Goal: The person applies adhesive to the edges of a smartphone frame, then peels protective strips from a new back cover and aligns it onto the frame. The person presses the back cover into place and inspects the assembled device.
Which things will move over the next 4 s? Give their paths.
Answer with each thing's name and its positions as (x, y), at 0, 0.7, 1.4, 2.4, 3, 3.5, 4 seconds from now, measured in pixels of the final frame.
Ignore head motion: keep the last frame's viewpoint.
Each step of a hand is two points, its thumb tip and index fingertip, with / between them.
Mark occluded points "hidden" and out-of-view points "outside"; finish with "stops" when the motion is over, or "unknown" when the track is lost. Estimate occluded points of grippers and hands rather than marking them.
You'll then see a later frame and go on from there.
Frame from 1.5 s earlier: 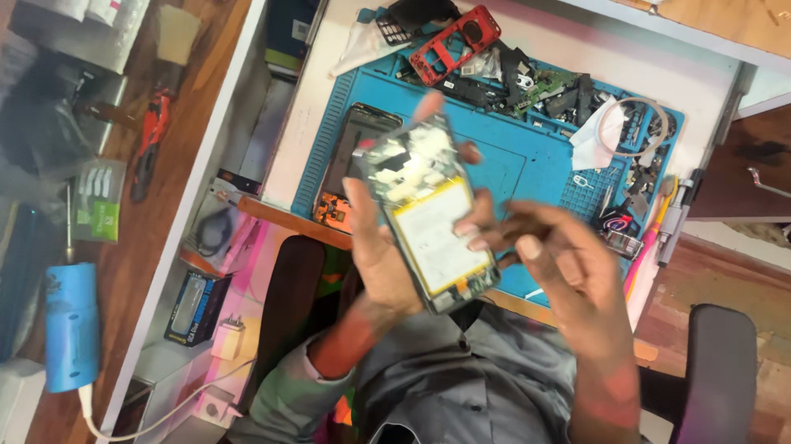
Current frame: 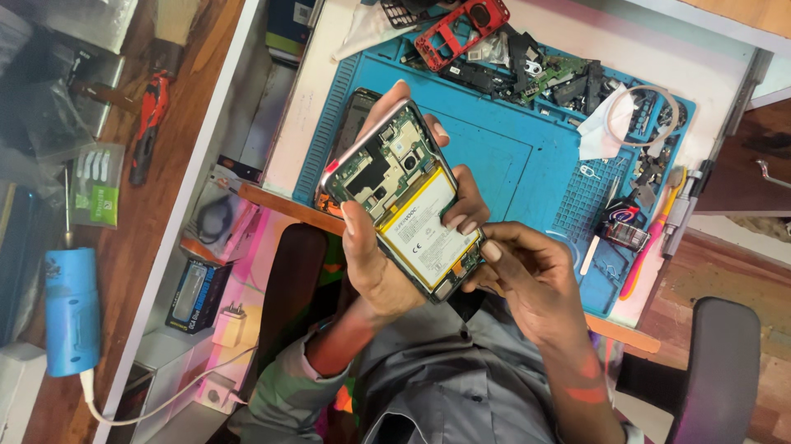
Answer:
black smartphone with exposed battery: (405, 201) (403, 199) (469, 234) (483, 236) (478, 233) (467, 225) (470, 225)
left hand: (334, 212)/(395, 100) (324, 187)/(389, 100) (433, 238)/(501, 138) (444, 239)/(503, 156) (458, 196)/(478, 128) (473, 183)/(475, 163) (487, 195)/(478, 165)
right hand: (493, 251)/(475, 236) (494, 255)/(476, 242) (531, 211)/(522, 158) (513, 208)/(498, 192) (486, 260)/(501, 212) (492, 246)/(495, 202) (499, 249)/(504, 208)

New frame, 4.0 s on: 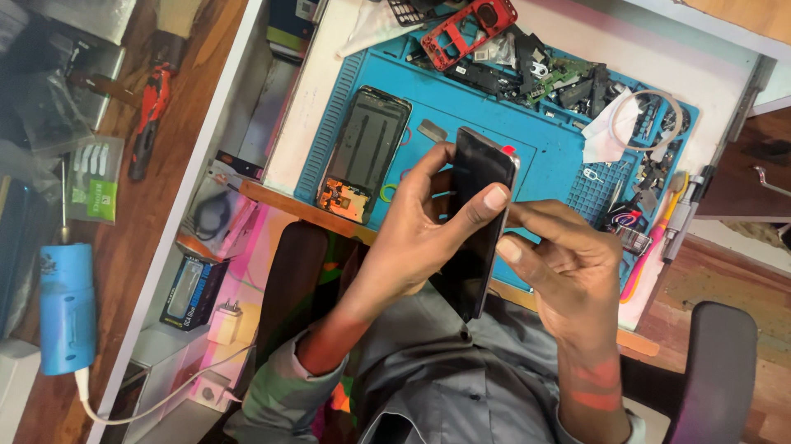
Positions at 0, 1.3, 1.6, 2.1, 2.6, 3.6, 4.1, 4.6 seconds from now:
black smartphone with exposed battery: (480, 224) (480, 227) (480, 227) (480, 226) (478, 227) (477, 228) (480, 231) (530, 234)
left hand: (501, 195)/(489, 163) (500, 192)/(492, 167) (502, 194)/(493, 167) (500, 192)/(492, 168) (498, 190)/(491, 167) (496, 190)/(491, 169) (498, 190)/(491, 169) (530, 223)/(521, 193)
right hand: (507, 250)/(514, 208) (509, 251)/(514, 213) (509, 253)/(514, 214) (508, 251)/(512, 212) (506, 251)/(511, 213) (504, 249)/(507, 211) (509, 248)/(507, 212) (545, 254)/(562, 206)

